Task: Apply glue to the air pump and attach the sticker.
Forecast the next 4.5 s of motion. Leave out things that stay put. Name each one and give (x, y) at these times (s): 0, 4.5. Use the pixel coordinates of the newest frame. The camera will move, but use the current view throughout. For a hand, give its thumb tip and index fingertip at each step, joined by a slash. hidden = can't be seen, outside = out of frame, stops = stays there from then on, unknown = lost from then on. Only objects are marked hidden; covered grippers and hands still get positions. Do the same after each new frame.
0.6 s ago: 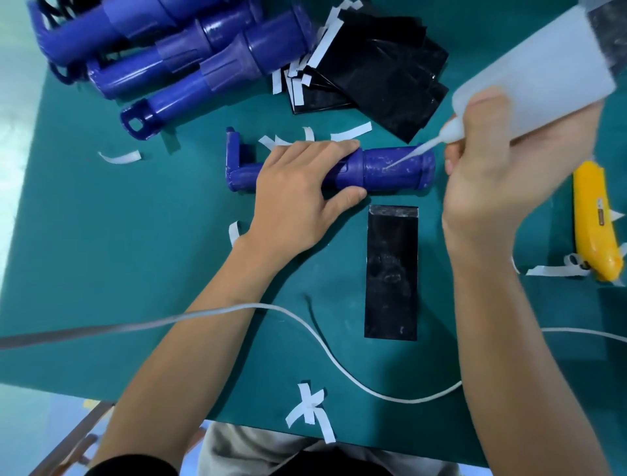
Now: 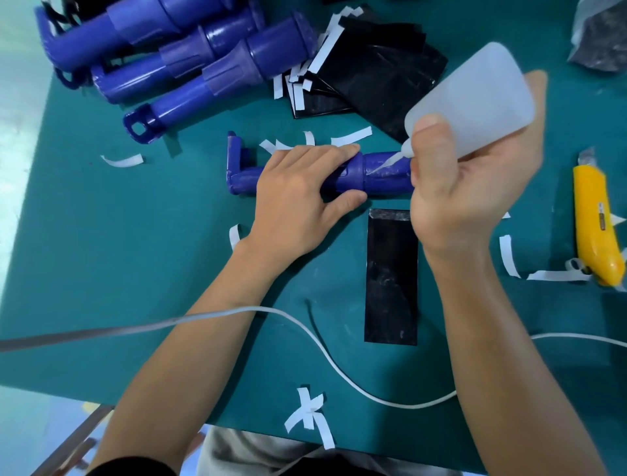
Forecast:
white glue bottle with long nozzle: (468, 102) (512, 155)
left hand: (362, 189)/(347, 151) (357, 233)/(354, 238)
right hand: (433, 112)/(474, 115) (513, 205)/(514, 232)

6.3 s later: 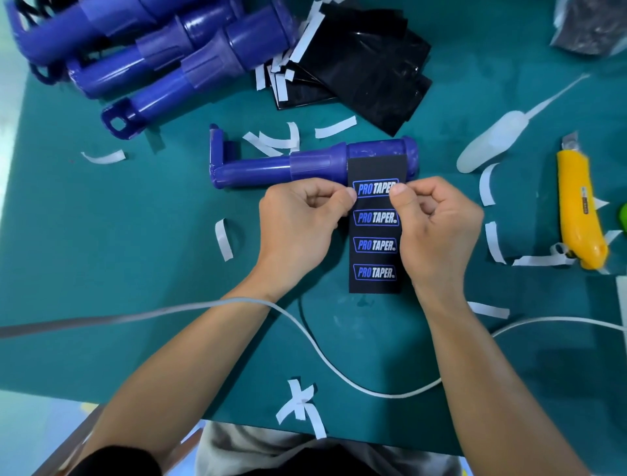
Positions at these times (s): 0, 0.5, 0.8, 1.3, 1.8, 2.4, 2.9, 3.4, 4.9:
left hand: (349, 191)/(352, 199) (349, 189)/(351, 199) (349, 189)/(351, 200) (349, 189)/(352, 200) (348, 188)/(351, 198) (348, 190)/(349, 200) (350, 188)/(351, 198) (354, 187)/(346, 202) (323, 186)/(349, 137)
right hand: (396, 184)/(397, 198) (397, 181)/(398, 199) (397, 181)/(397, 200) (398, 182)/(397, 201) (398, 184)/(399, 200) (358, 153)/(375, 114) (357, 155)/(374, 113) (392, 153)/(397, 113) (408, 145)/(391, 123)

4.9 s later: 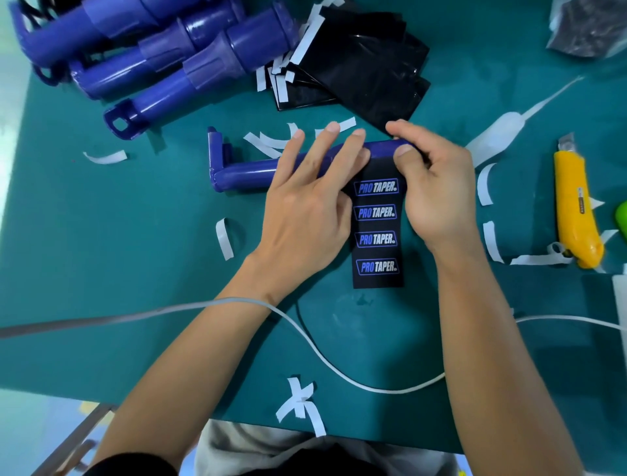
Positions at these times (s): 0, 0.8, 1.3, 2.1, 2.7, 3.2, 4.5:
blue air pump: (315, 167) (317, 167) (317, 166) (320, 154) (333, 166) (344, 218) (370, 216)
black ProTaper sticker: (377, 222) (377, 221) (376, 220) (387, 177) (395, 162) (400, 170) (345, 143)
left hand: (322, 186)/(348, 137) (314, 182)/(348, 127) (341, 187)/(328, 143) (348, 173)/(326, 125) (360, 175)/(331, 145) (364, 218)/(355, 235) (352, 167)/(355, 166)
right hand: (406, 146)/(390, 124) (395, 148)/(381, 127) (395, 167)/(413, 210) (407, 160)/(420, 167) (422, 148)/(445, 160) (432, 131)/(440, 126) (352, 240)/(361, 217)

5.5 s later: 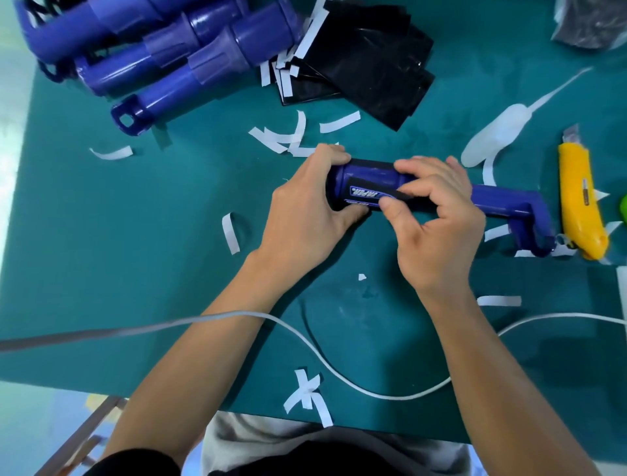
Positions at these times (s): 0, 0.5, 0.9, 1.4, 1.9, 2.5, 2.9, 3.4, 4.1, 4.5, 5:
blue air pump: (439, 194) (440, 196) (440, 198) (440, 201) (440, 200) (439, 201) (438, 201) (441, 201) (439, 203) (441, 208) (449, 184)
black ProTaper sticker: (374, 184) (372, 185) (375, 187) (373, 191) (374, 190) (374, 194) (375, 196) (379, 193) (377, 200) (379, 202) (376, 189)
left hand: (367, 209)/(342, 160) (369, 216)/(347, 165) (375, 211)/(351, 176) (374, 219)/(350, 182) (378, 212)/(352, 180) (363, 222)/(358, 154) (364, 220)/(365, 173) (359, 199)/(366, 174) (348, 196)/(360, 181) (351, 200)/(366, 183) (367, 214)/(370, 162)
right hand: (388, 196)/(400, 201) (393, 187)/(403, 199) (397, 186)/(405, 199) (393, 193)/(400, 207) (395, 189)/(401, 203) (390, 198)/(403, 203) (387, 201)/(418, 185) (384, 200)/(401, 207) (401, 196)/(414, 204) (395, 196)/(404, 183) (391, 206)/(410, 171)

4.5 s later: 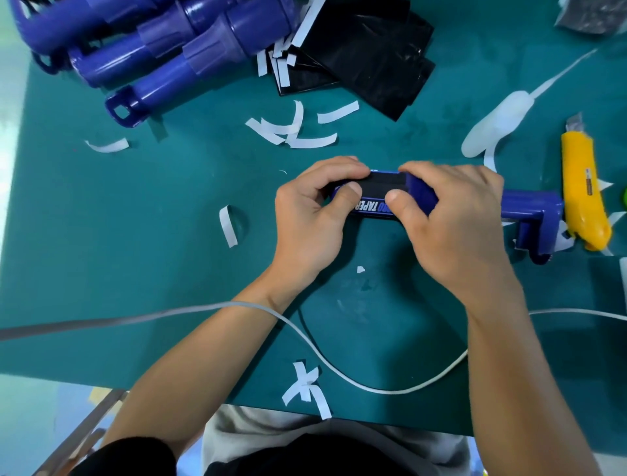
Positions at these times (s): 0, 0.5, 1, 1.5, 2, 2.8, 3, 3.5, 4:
blue air pump: (441, 199) (449, 175) (449, 178) (447, 184) (446, 182) (437, 195) stops
black ProTaper sticker: (377, 193) (375, 180) (375, 182) (373, 188) (373, 187) (363, 173) (359, 174) stops
left hand: (349, 192)/(364, 174) (366, 206)/(368, 152) (380, 210)/(374, 159) (385, 217)/(372, 165) (372, 217)/(371, 163) (351, 167)/(358, 163) (344, 161)/(351, 150) (345, 167)/(353, 166) (345, 171)/(356, 164)
right hand: (394, 187)/(403, 174) (390, 198)/(409, 162) (391, 194)/(395, 202) (392, 189)/(398, 197) (399, 176)/(402, 182) (392, 207)/(406, 170) (394, 205)/(410, 169) (397, 208)/(411, 169) (402, 204)/(412, 164)

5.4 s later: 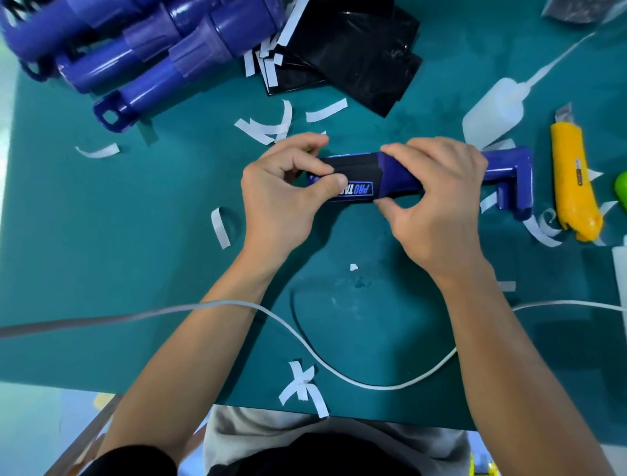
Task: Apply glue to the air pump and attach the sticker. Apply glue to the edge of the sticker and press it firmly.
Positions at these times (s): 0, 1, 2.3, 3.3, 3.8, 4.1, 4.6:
blue air pump: (421, 172) (425, 181) (439, 173) (444, 172) (432, 151) (434, 146) (433, 141)
black ProTaper sticker: (352, 177) (356, 182) (364, 174) (362, 178) (352, 161) (352, 158) (353, 153)
white glue bottle with long nozzle: (495, 112) (495, 112) (495, 112) (495, 112) (495, 112) (489, 90) (416, 135)
left hand: (340, 177)/(330, 172) (338, 170)/(327, 143) (349, 193)/(346, 151) (362, 211)/(351, 159) (348, 191)/(337, 141) (347, 186)/(338, 137) (348, 180)/(340, 132)
right hand: (375, 200)/(392, 153) (378, 170)/(378, 159) (376, 170)/(388, 146) (381, 180)/(399, 163) (557, 130)/(580, 115) (481, 96)/(495, 93) (429, 141)/(426, 112)

